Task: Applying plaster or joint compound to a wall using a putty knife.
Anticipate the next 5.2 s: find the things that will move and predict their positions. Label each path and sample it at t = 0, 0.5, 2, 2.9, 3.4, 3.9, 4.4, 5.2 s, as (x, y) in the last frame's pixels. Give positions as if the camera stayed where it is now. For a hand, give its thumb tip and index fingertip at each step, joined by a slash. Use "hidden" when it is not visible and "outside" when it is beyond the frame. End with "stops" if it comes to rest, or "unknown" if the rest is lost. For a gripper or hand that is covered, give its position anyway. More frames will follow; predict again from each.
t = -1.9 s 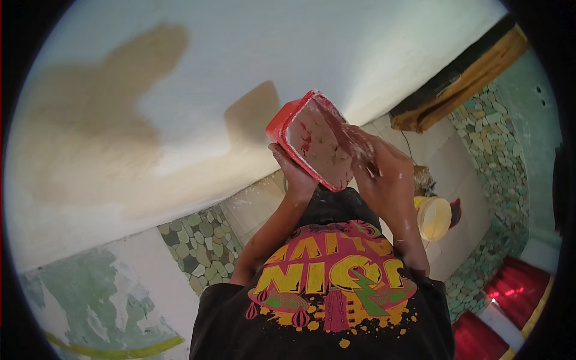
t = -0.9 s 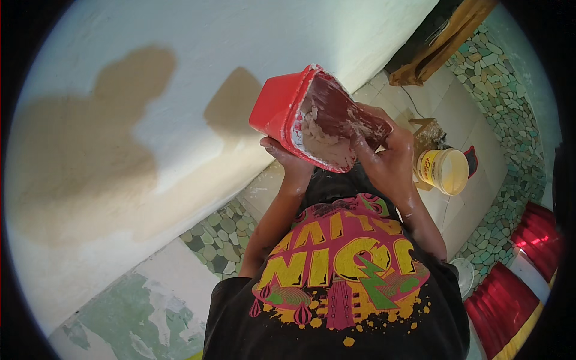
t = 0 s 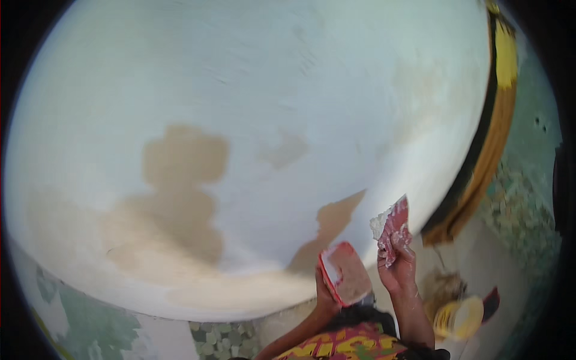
red plastic putty scraper: (392, 229) (276, 81) (310, 95) (287, 79) (295, 80) (329, 43) (324, 49) (344, 58)
right hand: (394, 235)/(389, 218) (306, 84)/(284, 62) (329, 101)/(295, 81) (317, 85)/(287, 69) (318, 84)/(290, 70) (346, 52)/(322, 24) (344, 63)/(322, 39) (360, 81)/(343, 54)

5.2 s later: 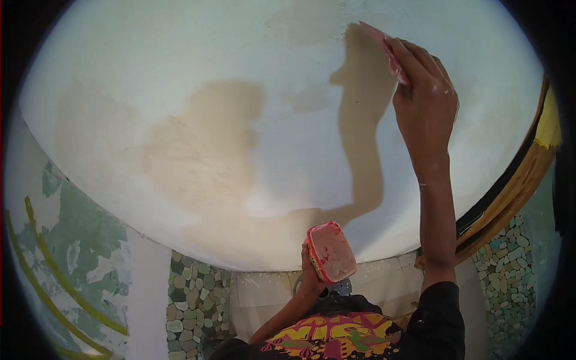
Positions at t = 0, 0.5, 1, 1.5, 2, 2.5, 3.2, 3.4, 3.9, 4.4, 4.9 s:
red plastic putty scraper: (387, 51) (374, 73) (348, 90) (382, 104) (398, 2) (311, 35) (428, 4) (373, 1) (347, 35) (344, 41) (374, 13)
right hand: (396, 76)/(387, 47) (383, 99)/(381, 66) (355, 110)/(345, 77) (391, 121)/(381, 93) (394, 20)/outside (328, 48)/(306, 13) (419, 9)/outside (376, 10)/outside (364, 62)/(359, 28) (367, 54)/(345, 30) (415, 34)/(377, 5)

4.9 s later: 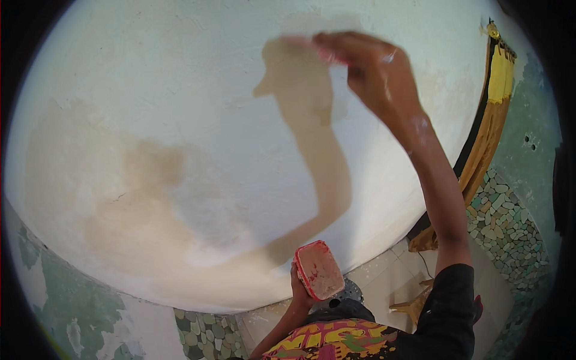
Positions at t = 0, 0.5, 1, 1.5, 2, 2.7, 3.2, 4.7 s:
red plastic putty scraper: (317, 48) (302, 31) (308, 67) (289, 109) (263, 94) (298, 95) (280, 112) (334, 53)
right hand: (356, 59)/(318, 40) (336, 42)/(304, 22) (326, 81)/(307, 58) (309, 121)/(285, 103) (298, 100)/(266, 84) (316, 103)/(299, 90) (312, 114)/(278, 93) (356, 63)/(336, 45)

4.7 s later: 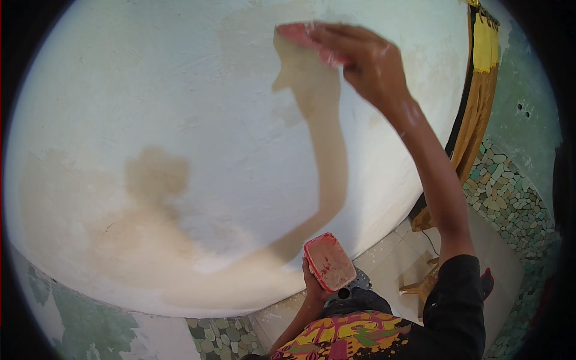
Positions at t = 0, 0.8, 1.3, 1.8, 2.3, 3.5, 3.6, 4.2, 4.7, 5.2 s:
red plastic putty scraper: (313, 41) (341, 12) (340, 37) (303, 63) (306, 135) (261, 93) (265, 68) (277, 78) (250, 80) (246, 77)
right hand: (337, 50)/(314, 33) (377, 22)/(343, 3) (357, 47)/(340, 27) (331, 75)/(307, 59) (332, 135)/(310, 120) (291, 88)/(262, 81) (290, 75)/(264, 63) (308, 88)/(273, 78) (278, 79)/(236, 76) (272, 71)/(226, 82)

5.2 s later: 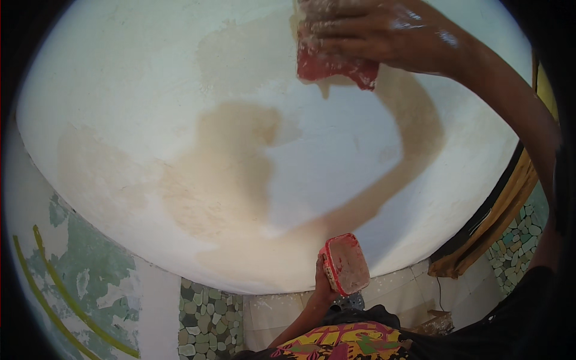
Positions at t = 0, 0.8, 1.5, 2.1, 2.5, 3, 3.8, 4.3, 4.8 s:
red plastic putty scraper: (331, 47) (386, 51) (374, 50) (390, 87) (406, 79) (400, 88) (400, 102) (385, 63) (370, 152)
right hand: (357, 51)/(311, 45) (408, 51)/(375, 36) (397, 70)/(379, 48) (414, 93)/(391, 75) (426, 85)/(404, 67) (418, 94)/(401, 76) (412, 115)/(399, 93) (389, 72)/(384, 49) (372, 168)/(363, 150)

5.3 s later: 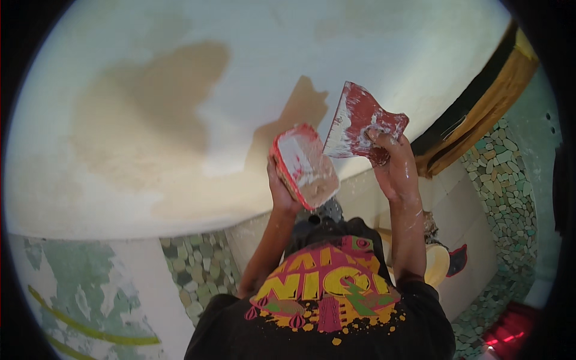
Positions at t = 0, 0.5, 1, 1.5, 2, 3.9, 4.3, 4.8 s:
red plastic tub of plaster: (304, 167) (295, 168) (287, 164) (284, 166) (276, 176) (280, 190) stops
red plastic putty scraper: (362, 121) (330, 165) (323, 165) (331, 170) (345, 154) hidden hidden hidden
left hand: (267, 155)/(295, 140) (257, 163)/(278, 146) (266, 175)/(271, 153) (267, 179)/(262, 164) (254, 181)/(251, 164) (250, 192)/(267, 174) stops
right hand: (373, 131)/(367, 122) (338, 181)/(333, 161) (328, 180)/(326, 165) (331, 183)/(329, 172) (352, 167)/(346, 155) unknown

